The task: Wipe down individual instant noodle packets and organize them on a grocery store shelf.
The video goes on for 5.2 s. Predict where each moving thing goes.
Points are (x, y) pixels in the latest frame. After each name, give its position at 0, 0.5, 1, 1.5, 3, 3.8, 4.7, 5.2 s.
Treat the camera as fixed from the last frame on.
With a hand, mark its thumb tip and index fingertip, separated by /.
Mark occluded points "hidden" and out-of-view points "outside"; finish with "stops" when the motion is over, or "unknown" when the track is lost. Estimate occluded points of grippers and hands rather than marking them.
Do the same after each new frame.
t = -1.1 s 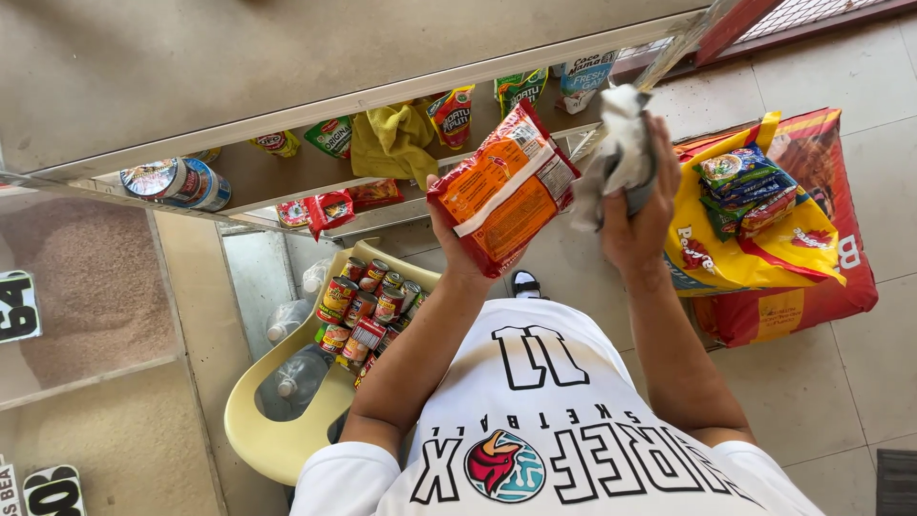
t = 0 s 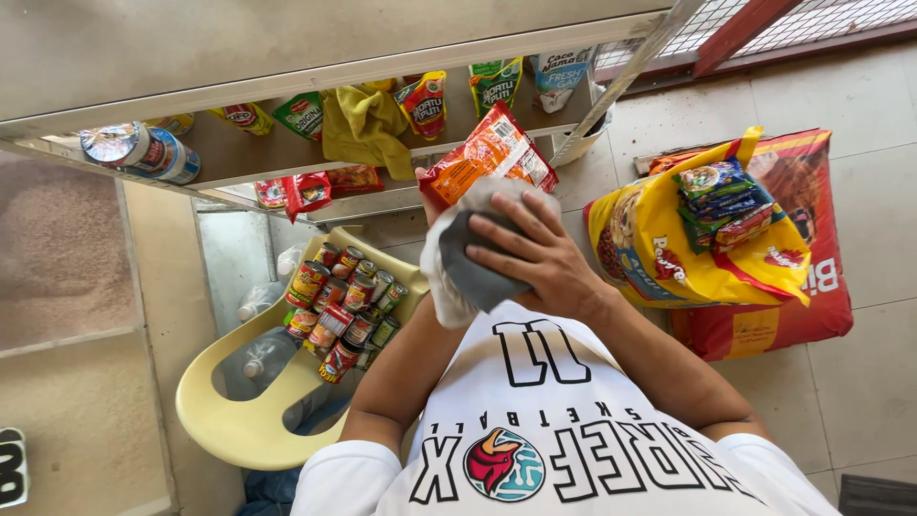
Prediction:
red-orange Pancit Canton noodle packet: (487, 165) (538, 147) (544, 137) (463, 200) (460, 137) (487, 208) (525, 216) (566, 182)
gray and white wiping cloth: (473, 251) (511, 232) (508, 222) (504, 138) (361, 204) (541, 168) (634, 191) (477, 205)
left hand: (414, 179)/(490, 153) (456, 188)/(527, 158) (440, 193)/(522, 169) (379, 182)/(451, 165) (326, 165)/(392, 160) (430, 182)/(472, 174) (529, 225)/(510, 206) (486, 192)/(490, 178)
right hand: (496, 282)/(470, 245) (525, 278)/(515, 210) (519, 277)/(516, 200) (498, 168)/(516, 111) (366, 245)/(381, 171) (535, 189)/(540, 154) (641, 199)/(621, 192) (482, 247)/(487, 179)

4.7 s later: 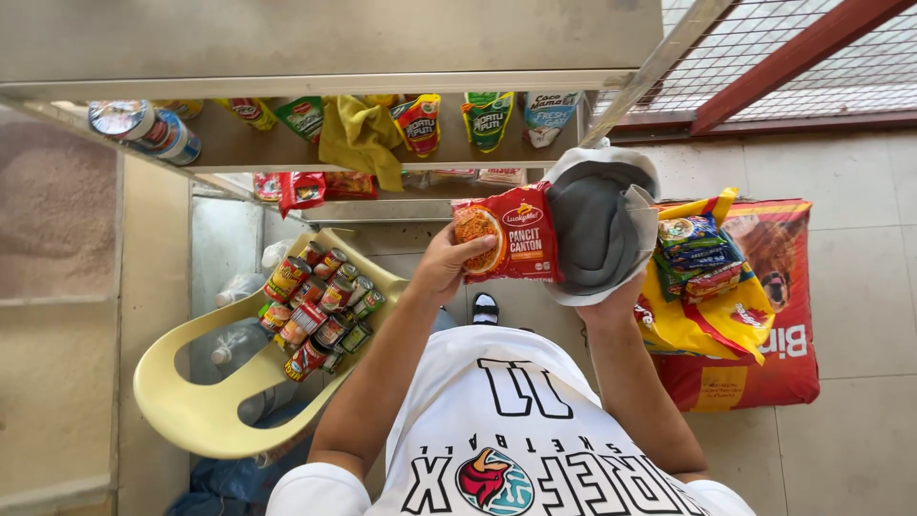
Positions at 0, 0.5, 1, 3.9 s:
red-orange Pancit Canton noodle packet: (504, 234) (547, 208) (429, 230) outside
gray and white wiping cloth: (599, 225) (439, 212) (415, 156) hidden
left hand: (497, 241)/(484, 220) (460, 203)/(467, 191) (412, 173)/(417, 172) (650, 228)/(661, 207)
right hand: (604, 234)/(587, 224) (438, 253)/(453, 190) (410, 183)/(431, 133) unknown

